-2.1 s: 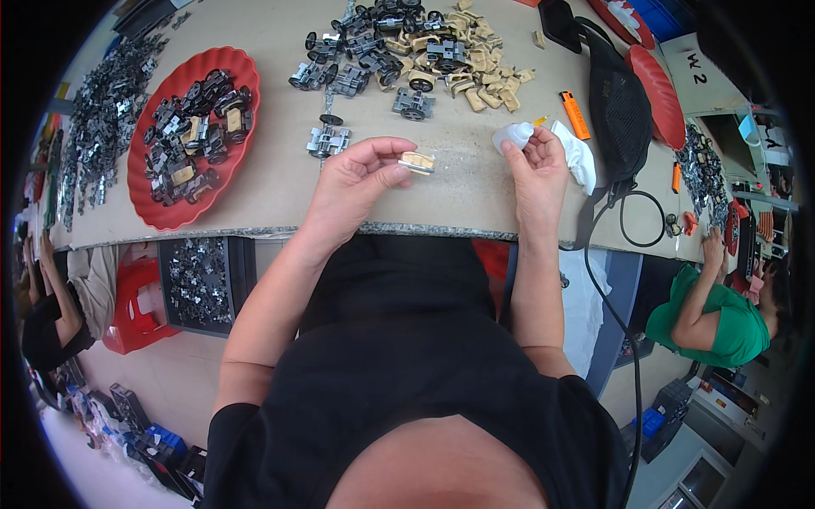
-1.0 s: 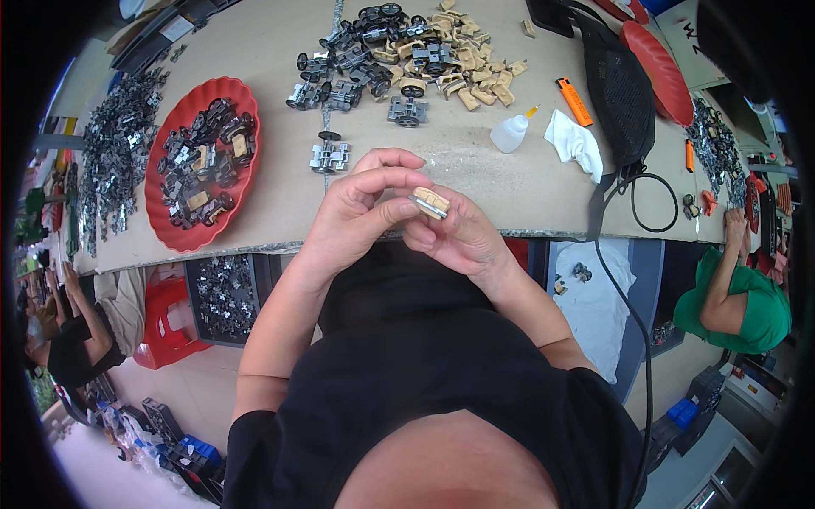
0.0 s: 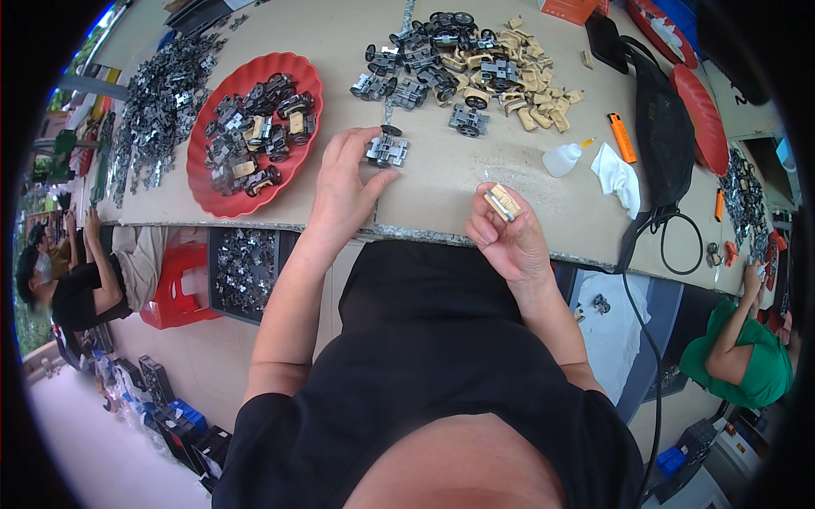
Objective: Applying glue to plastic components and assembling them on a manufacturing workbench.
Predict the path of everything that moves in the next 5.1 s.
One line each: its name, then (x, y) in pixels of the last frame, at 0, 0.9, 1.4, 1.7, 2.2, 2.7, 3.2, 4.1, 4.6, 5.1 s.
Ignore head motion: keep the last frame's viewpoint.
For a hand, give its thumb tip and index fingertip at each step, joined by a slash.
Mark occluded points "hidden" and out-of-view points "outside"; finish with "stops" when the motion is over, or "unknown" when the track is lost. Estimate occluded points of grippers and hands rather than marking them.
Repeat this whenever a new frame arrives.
tan plastic seat piece: (503, 202) (485, 189) (478, 203) (475, 208) (455, 213) (447, 210) (444, 208) (439, 200) stops
grey toy chassis with black wheels: (387, 150) (447, 192) (445, 203) (444, 208) (431, 210) (435, 210) (432, 207) (429, 199) (429, 204) (427, 208)
left hand: (389, 175)/(379, 131) (437, 214)/(433, 172) (434, 214)/(443, 180) (435, 221)/(443, 185) (422, 227)/(430, 189) (426, 228)/(434, 191) (429, 225)/(436, 188) (428, 218)/(431, 182) (426, 224)/(431, 188) (422, 226)/(428, 193)
right hand: (527, 225)/(477, 188) (508, 204)/(467, 177) (495, 221)/(461, 188) (488, 225)/(460, 192) (459, 233)/(446, 197) (451, 230)/(445, 194) (455, 227)/(445, 186) (455, 214)/(445, 206) (454, 218)/(447, 185) (453, 221)/(442, 187)

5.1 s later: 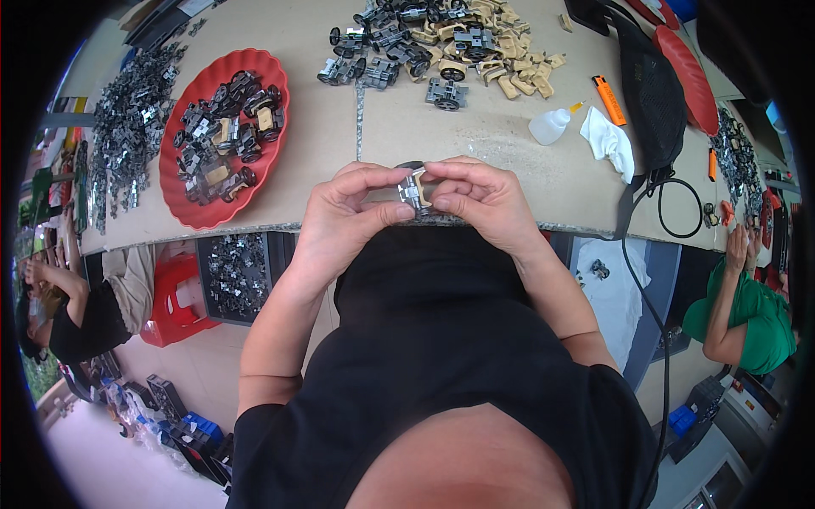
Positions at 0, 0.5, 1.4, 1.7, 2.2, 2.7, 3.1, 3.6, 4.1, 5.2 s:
tan plastic seat piece: (422, 187) (424, 189) (418, 199) (417, 205) (413, 220) (429, 167) (431, 167) (432, 167) (430, 163) (437, 155)
grey toy chassis with black wheels: (410, 191) (412, 194) (407, 205) (408, 211) (406, 229) (428, 177) (431, 174) (432, 174) (429, 170) (432, 150)
left hand: (408, 211)/(410, 175) (412, 211)/(411, 178) (398, 217)/(403, 189) (405, 218)/(411, 184) (394, 240)/(406, 205) (423, 187)/(415, 164) (422, 186)/(419, 163) (423, 186)/(420, 162) (425, 183)/(420, 159) (428, 176)/(414, 137)
right hand: (439, 201)/(424, 167) (439, 203)/(424, 171) (435, 209)/(420, 180) (435, 211)/(417, 184) (427, 214)/(412, 197) (445, 191)/(441, 164) (445, 186)/(441, 164) (446, 184)/(440, 160) (448, 183)/(438, 158) (441, 158)/(434, 131)

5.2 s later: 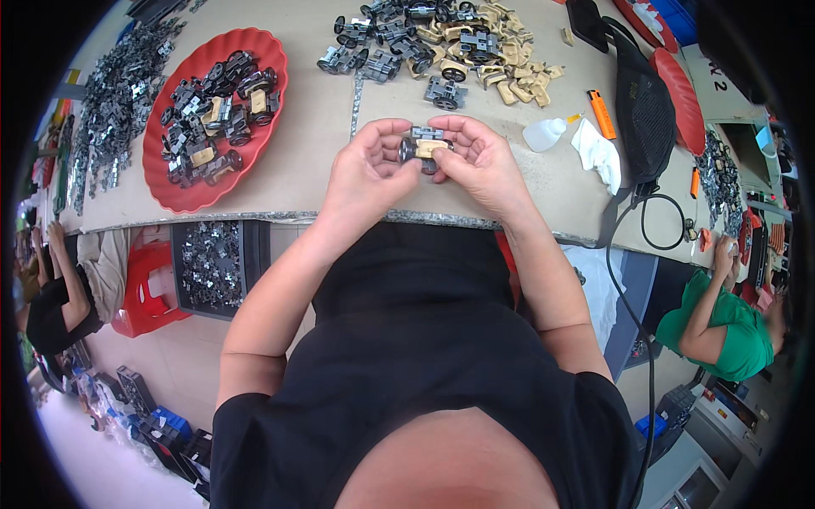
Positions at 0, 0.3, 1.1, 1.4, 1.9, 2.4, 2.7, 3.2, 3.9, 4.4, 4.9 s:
small white glue bottle with yellow nozzle: (545, 134) (545, 134) (545, 134) (545, 134) (545, 134) (545, 134) (545, 134) (545, 134) (539, 129) (543, 127) (517, 129)
tan plastic seat piece: (430, 149) (429, 147) (427, 149) (427, 151) (414, 138) (422, 159) (424, 161) (258, 97) hidden hidden hidden
grey toy chassis with black wheels: (425, 144) (424, 140) (423, 142) (423, 144) (414, 149) (421, 168) (422, 170) (250, 114) hidden hidden hidden
left hand: (419, 169)/(409, 129) (422, 158)/(405, 126) (422, 161)/(406, 126) (422, 161)/(408, 127) (408, 139)/(403, 117) (409, 180)/(416, 149) (414, 183)/(414, 159) (263, 132)/(242, 115) (504, 109)/(519, 96) (430, 115)/(443, 107) (416, 125)/(429, 118)
right hand: (434, 152)/(428, 126) (431, 155)/(426, 123) (432, 154)/(428, 123) (430, 156)/(430, 127) (434, 169)/(429, 123) (435, 183)/(431, 157) (433, 186)/(429, 160) (446, 178)/(440, 152) (535, 140)/(558, 122) (554, 135)/(544, 115) (534, 126)/(522, 113)

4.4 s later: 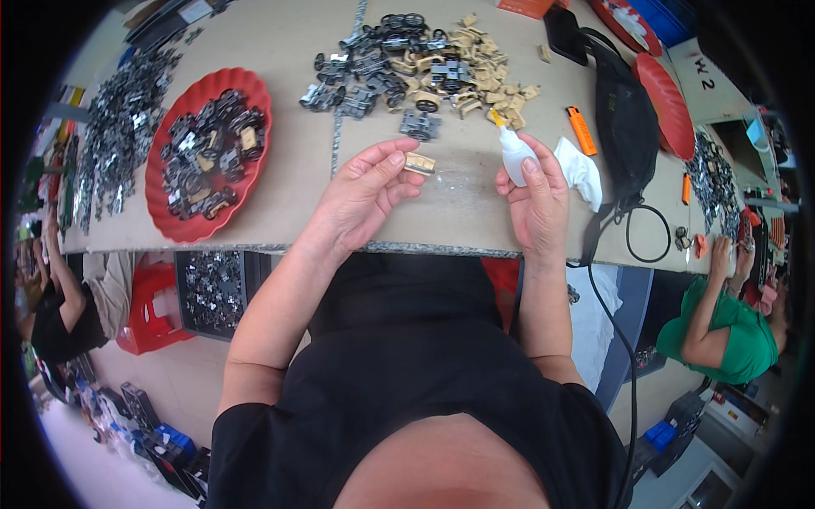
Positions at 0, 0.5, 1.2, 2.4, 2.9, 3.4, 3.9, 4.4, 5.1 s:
small white glue bottle with yellow nozzle: (516, 154) (488, 160) (477, 169) (475, 174) (477, 177) (530, 145) (524, 152) stops
tan plastic seat piece: (419, 163) (411, 169) (413, 171) (409, 170) (409, 169) (409, 169) (444, 172) (463, 195) (489, 181)
left hand: (403, 153)/(417, 143) (391, 163)/(405, 154) (393, 164)/(405, 158) (391, 164)/(403, 157) (388, 163)/(400, 156) (388, 162)/(400, 154) (427, 162)/(436, 155) (444, 173)/(452, 164) (412, 139)/(412, 120)
right hand: (526, 162)/(517, 142) (503, 156)/(493, 143) (479, 173)/(483, 154) (470, 180)/(481, 160) (468, 181)/(483, 163) (517, 148)/(537, 131) (520, 160)/(539, 147) (472, 205)/(451, 175) (501, 193)/(479, 170)

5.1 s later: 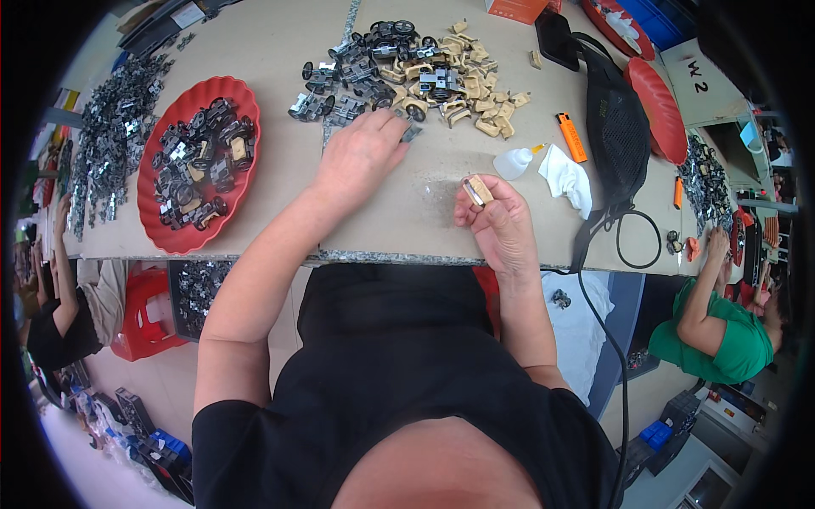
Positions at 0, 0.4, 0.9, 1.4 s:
tan plastic seat piece: (478, 191) (437, 183) (418, 196) (400, 201)
grey toy chassis with black wheels: (407, 130) (396, 192) (384, 191) (382, 200)
left hand: (402, 148)/(402, 129) (373, 191)/(389, 178) (360, 185)/(381, 166) (372, 209)/(378, 169)
right hand: (489, 203)/(468, 180) (452, 189)/(431, 171) (432, 201)/(407, 187) (406, 212)/(399, 185)

